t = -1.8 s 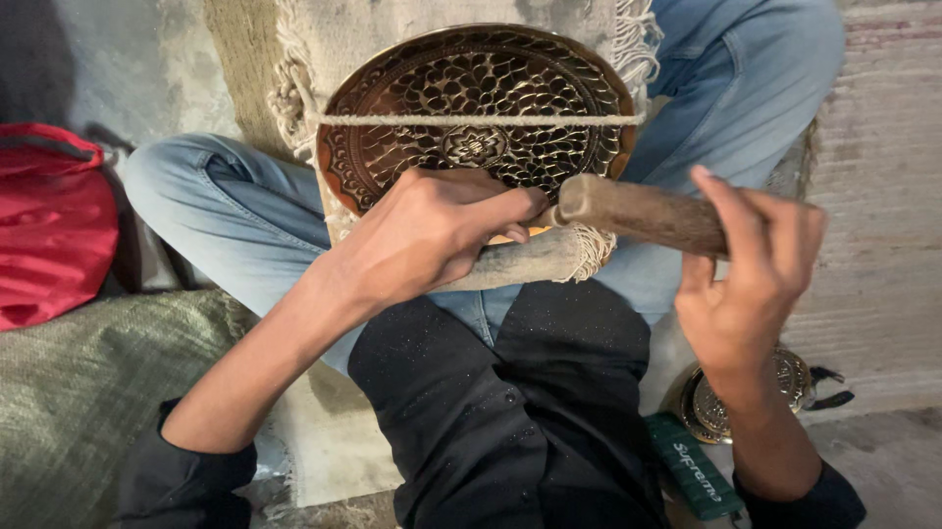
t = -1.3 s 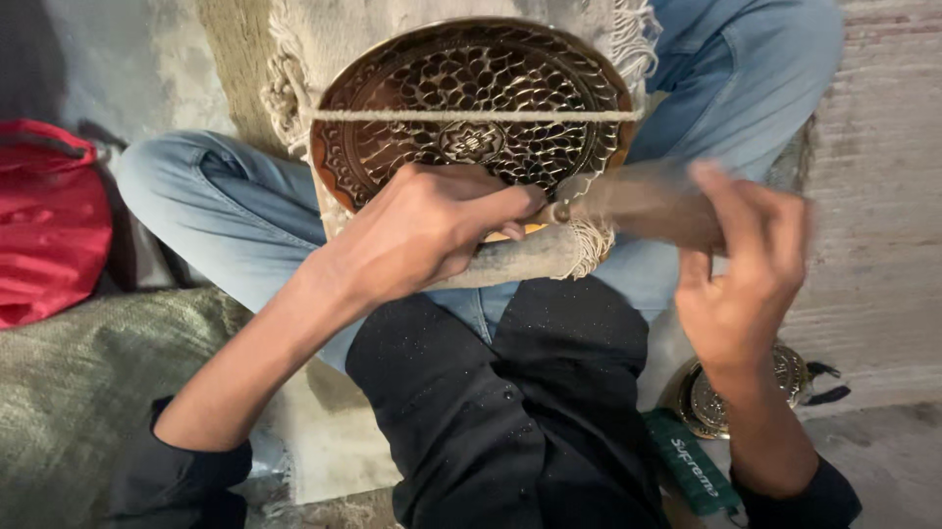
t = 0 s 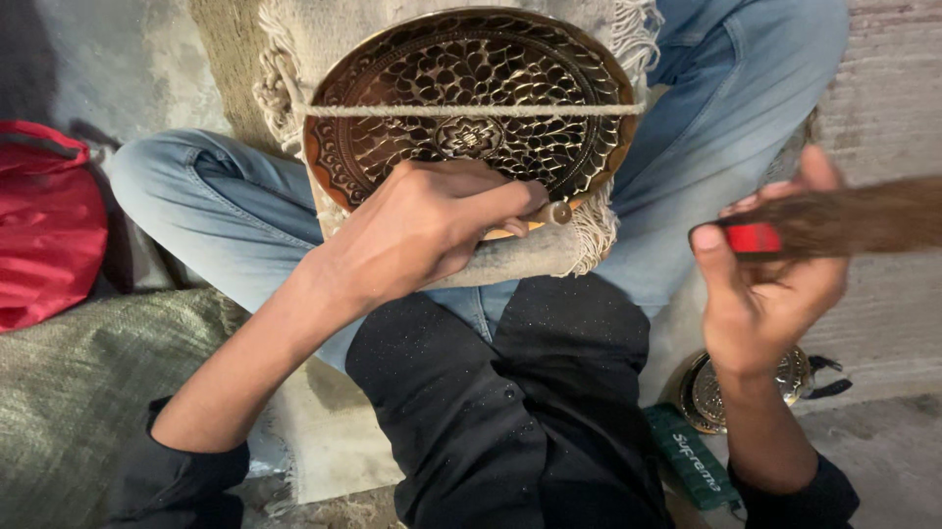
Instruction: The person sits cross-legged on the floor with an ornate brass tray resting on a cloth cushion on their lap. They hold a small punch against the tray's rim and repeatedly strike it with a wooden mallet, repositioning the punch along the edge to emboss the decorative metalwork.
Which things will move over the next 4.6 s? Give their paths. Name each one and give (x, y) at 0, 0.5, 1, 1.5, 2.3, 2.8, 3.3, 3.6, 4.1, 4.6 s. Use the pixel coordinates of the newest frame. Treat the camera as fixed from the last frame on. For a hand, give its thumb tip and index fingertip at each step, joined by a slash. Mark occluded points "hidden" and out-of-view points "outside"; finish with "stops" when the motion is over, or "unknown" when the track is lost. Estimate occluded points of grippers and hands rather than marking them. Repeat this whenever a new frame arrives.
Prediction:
wooden mallet with red tape: (839, 222) (837, 212) (757, 177) (692, 184) (770, 189) (724, 204) (680, 204) (851, 190) (689, 205) (721, 183)
right hand: (700, 228)/(807, 167) (698, 232)/(792, 173) (707, 189)/(798, 135) (690, 211)/(736, 142) (704, 206)/(721, 145) (704, 212)/(730, 161) (701, 217)/(785, 173) (714, 229)/(812, 169) (734, 208)/(767, 158) (694, 211)/(745, 160)

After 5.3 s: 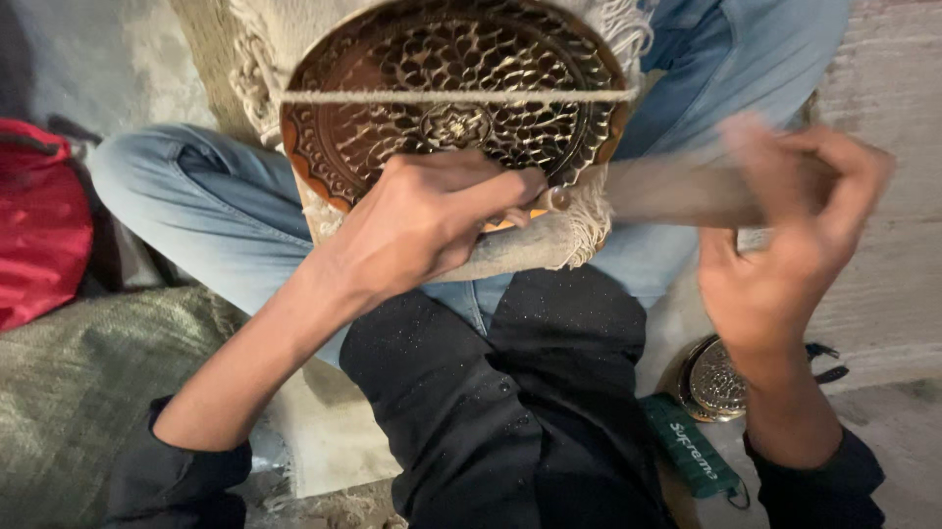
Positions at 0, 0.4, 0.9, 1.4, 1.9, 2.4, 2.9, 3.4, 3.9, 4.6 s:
wooden mallet with red tape: (709, 190) (696, 197) (857, 180) (860, 161) (866, 148) (687, 172) (696, 184) (842, 163) (759, 191) (862, 166)
left hand: (467, 222)/(534, 178) (472, 235)/(534, 180) (474, 228)/(539, 177) (469, 222)/(525, 179) (474, 215)/(524, 175) (473, 219)/(515, 185) (467, 224)/(522, 184) stops
right hand: (699, 209)/(741, 165) (702, 202)/(734, 139) (709, 203)/(827, 125) (734, 214)/(839, 137) (759, 177)/(857, 93) (730, 191)/(723, 116) (740, 204)/(734, 136) (704, 188)/(729, 155) (741, 214)/(740, 145) (751, 180)/(844, 107)

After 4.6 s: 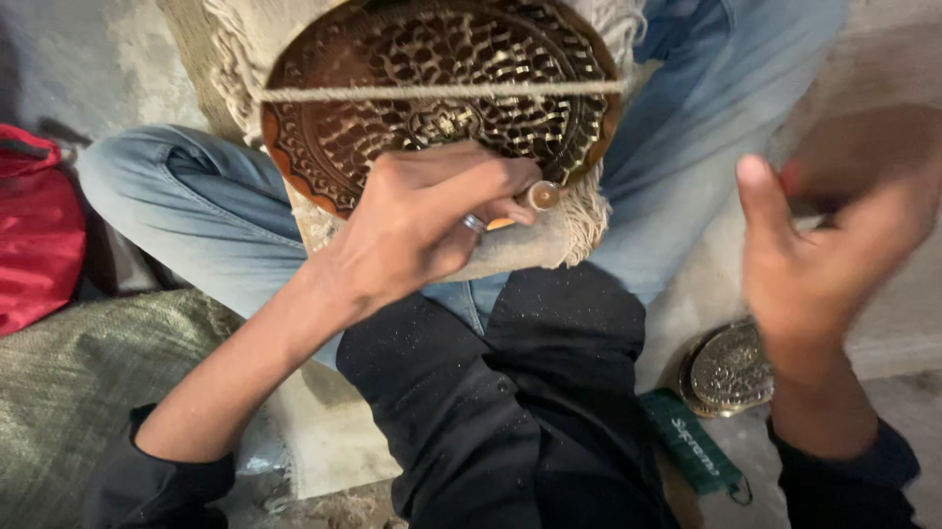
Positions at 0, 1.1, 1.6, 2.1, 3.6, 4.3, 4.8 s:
wooden mallet with red tape: (861, 154) (832, 132) (693, 176) (687, 180) (781, 153) (787, 127) (860, 107)
small metal punch: (525, 195) (532, 192) (527, 195) (527, 199) (526, 216) (533, 192) (540, 191)
right hand: (750, 170)/(842, 96) (764, 172)/(763, 114) (733, 159)/(752, 114) (752, 199)/(751, 144) (770, 190)/(813, 125) (806, 147)/(889, 71) (808, 170)/(842, 125)

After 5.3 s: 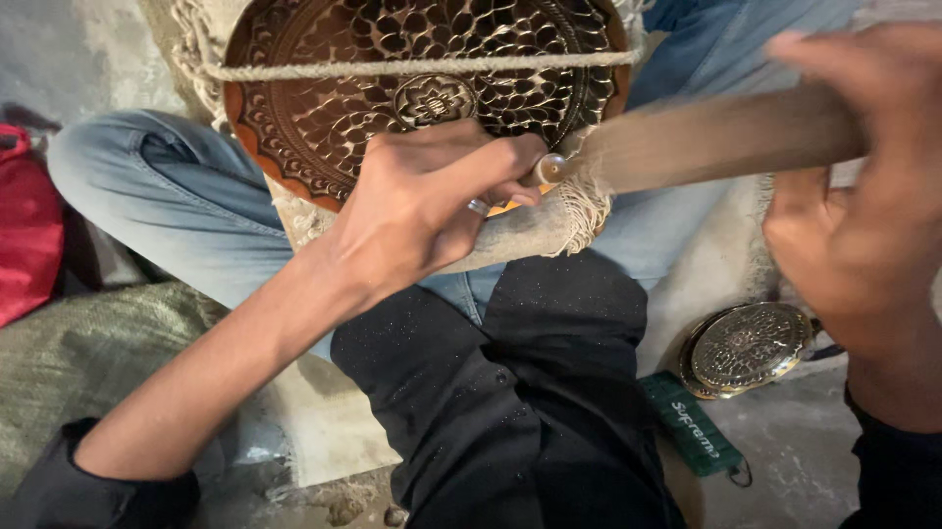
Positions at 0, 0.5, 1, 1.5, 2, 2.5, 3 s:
wooden mallet with red tape: (736, 135) (695, 140) (735, 123) (877, 122) (715, 139) (738, 139) (880, 177)
small metal punch: (531, 175) (526, 177) (538, 173) (544, 178) (543, 182) (547, 182) (585, 176)
left hand: (469, 206)/(532, 147) (463, 216)/(526, 155) (468, 210)/(533, 149) (469, 209)/(527, 154) (470, 210)/(539, 167) (479, 218)/(541, 154) (516, 197)/(579, 161)
right hand: (800, 114)/(786, 63) (798, 134)/(769, 68) (762, 146)/(774, 126) (810, 156)/(786, 110) (782, 154)/(784, 89) (785, 149)/(827, 115) (755, 182)/(852, 121)

